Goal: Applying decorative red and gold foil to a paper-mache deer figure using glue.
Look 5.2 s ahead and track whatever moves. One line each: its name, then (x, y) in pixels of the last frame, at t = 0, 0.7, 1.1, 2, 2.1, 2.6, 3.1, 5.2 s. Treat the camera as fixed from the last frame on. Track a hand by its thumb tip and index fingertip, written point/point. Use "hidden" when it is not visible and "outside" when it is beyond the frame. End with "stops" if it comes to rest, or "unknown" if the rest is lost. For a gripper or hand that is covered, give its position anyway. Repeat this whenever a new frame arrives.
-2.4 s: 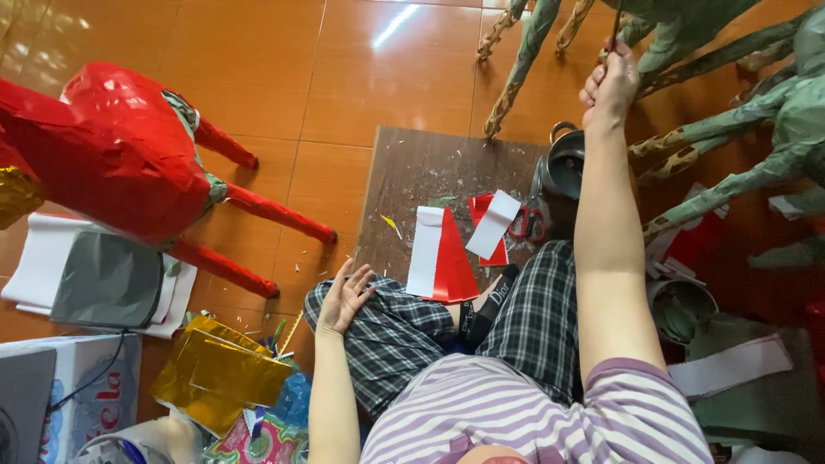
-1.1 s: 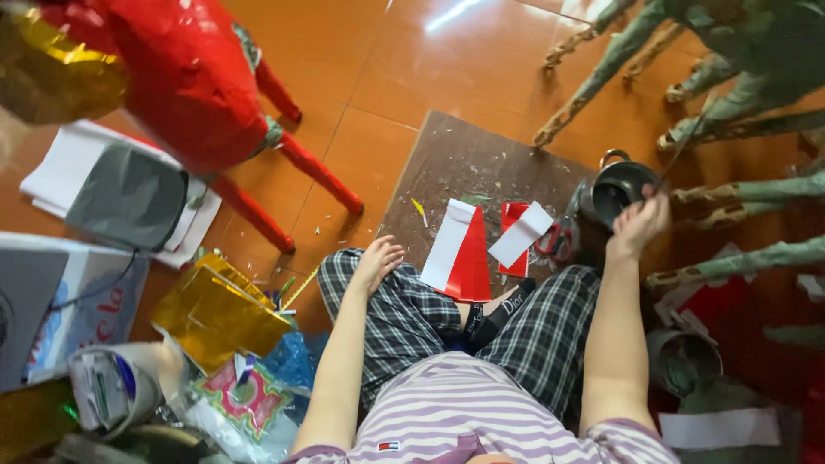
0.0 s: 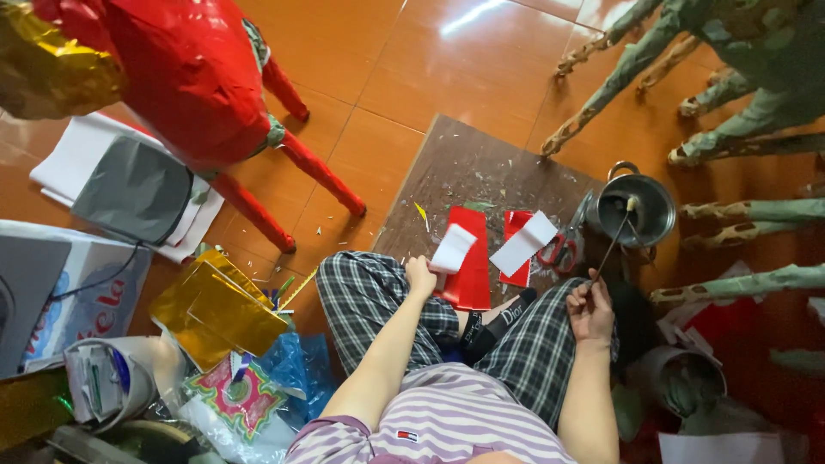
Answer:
glue applicator stick: (615, 240) (475, 237) (460, 220) (491, 281) (481, 251) (472, 220) (464, 231) hidden
left hand: (433, 269)/(429, 259) (452, 269)/(455, 261) (446, 271)/(453, 265) (446, 265)/(460, 265) (447, 265)/(460, 265) (444, 266)/(458, 265) (447, 267)/(459, 265) outside/(1, 101)
right hand: (599, 279)/(592, 268) (496, 268)/(492, 256) (482, 252)/(474, 239) (508, 312)/(505, 303) (498, 285)/(494, 270) (484, 253)/(479, 235) (477, 261)/(474, 245) unknown

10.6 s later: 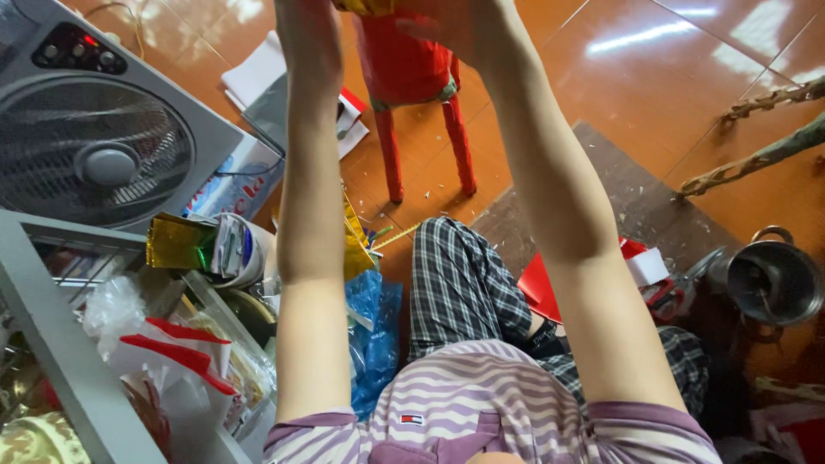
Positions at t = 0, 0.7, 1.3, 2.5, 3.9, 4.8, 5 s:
red paper-mache deer: (406, 58) (401, 74) (429, 81) stops
left hand: outside (359, 90)/(372, 85) (366, 234)/(371, 236) (537, 61)/(470, 39) outside (429, 246)/(427, 256) (428, 262)/(424, 270)
right hand: outside (435, 62)/(453, 26) (592, 302)/(584, 305) (711, 374)/(677, 346) (743, 390)/(699, 367) (649, 325)/(632, 317) (553, 252)/(544, 247)

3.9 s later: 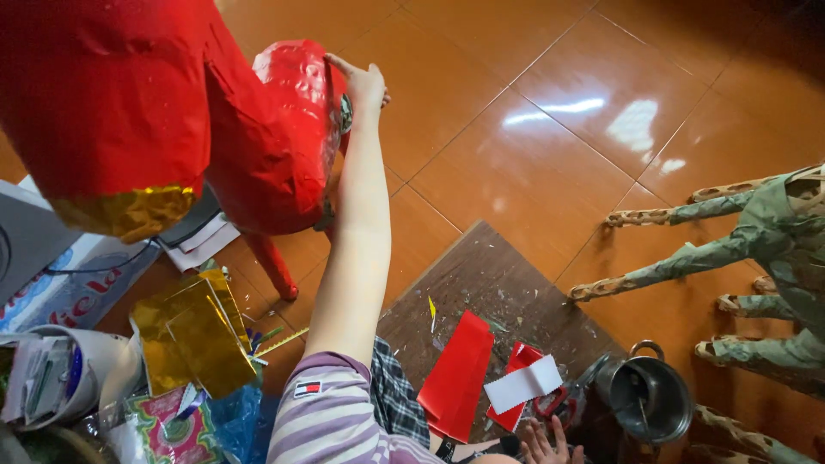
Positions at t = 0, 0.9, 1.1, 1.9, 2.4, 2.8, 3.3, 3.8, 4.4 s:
red paper-mache deer: (284, 135) (284, 135) (284, 135) (290, 145) (300, 93) (366, 156) (537, 299) (477, 256) (474, 252)
left hand: (373, 65)/(322, 56) (297, 299)/(297, 309) (298, 315)/(293, 323) (300, 317)/(293, 330) (298, 323)/(292, 335) (311, 297)/(312, 295) (377, 341)/(377, 297) (362, 242)/(350, 206) (225, 395)/(220, 389)
right hand: (581, 435)/(551, 412) (500, 380)/(490, 370) (409, 312)/(404, 305) (336, 225)/(333, 210) (290, 126)/(293, 101) (359, 246)/(372, 221) (555, 384)/(526, 365) (487, 327)/(482, 317) (473, 335)/(485, 320)

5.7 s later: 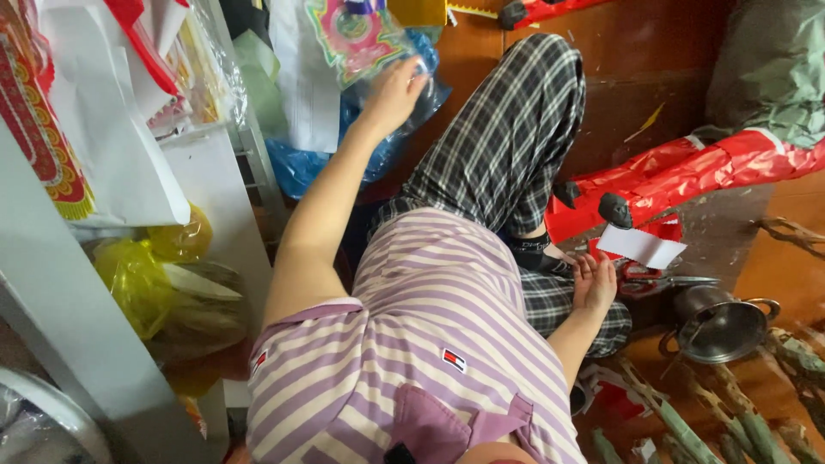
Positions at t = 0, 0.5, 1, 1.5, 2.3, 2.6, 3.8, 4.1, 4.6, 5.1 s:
white paper sheet: (307, 77) (307, 77) (294, 113) (236, 38) (778, 184) (705, 164) (676, 252) (689, 281) (632, 273) (646, 275)
left hand: (428, 73)/(422, 56) (328, 145)/(292, 103) (276, 122)/(275, 128) (173, 36)/(155, 36) (596, 166)/(638, 99) (565, 118)/(592, 83) (631, 184)/(632, 182) (619, 161)/(633, 145) (590, 196)/(598, 194) (612, 211)/(637, 205)
right hand: (609, 259)/(603, 251) (595, 256)/(589, 251) (578, 249)/(574, 244) (546, 242)/(553, 236) (595, 174)/(611, 159) (645, 205)/(675, 196) (665, 200)/(654, 195) (665, 210)/(685, 206) (606, 187)/(603, 195) (654, 205)/(632, 205)

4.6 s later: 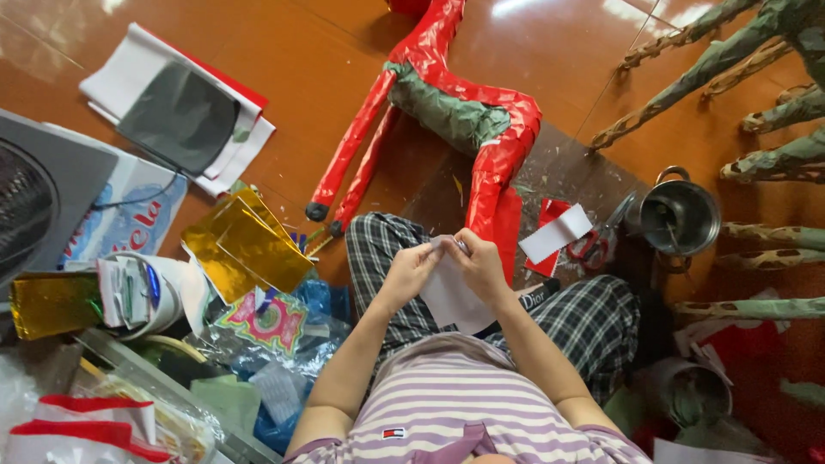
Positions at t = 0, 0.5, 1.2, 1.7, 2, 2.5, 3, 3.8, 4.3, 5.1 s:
red paper-mache deer: (458, 106) (458, 106) (458, 106) (458, 106) (458, 106) (446, 84) (463, 151) (490, 163) (492, 164) (451, 153)
white paper sheet: (454, 286) (457, 284) (450, 238) (422, 244) (402, 252) (382, 230) (431, 211) (511, 229) hidden hidden
left hand: (441, 255)/(448, 248) (445, 256)/(449, 242) (437, 224)/(445, 207) (447, 256)/(431, 238) (404, 251)/(400, 237) (390, 229)/(384, 223) (424, 225)/(420, 206) (515, 224)/(513, 214) (510, 216)/(516, 197) (504, 226)/(508, 220)
right hand: (444, 242)/(452, 245) (479, 223)/(469, 234) (448, 227)/(459, 211) (510, 220)/(502, 222) (503, 246)/(500, 211) (430, 183)/(437, 145) (577, 270)/(589, 240) (575, 255)/(567, 240) (575, 255)/(564, 240) (576, 250)/(569, 233)

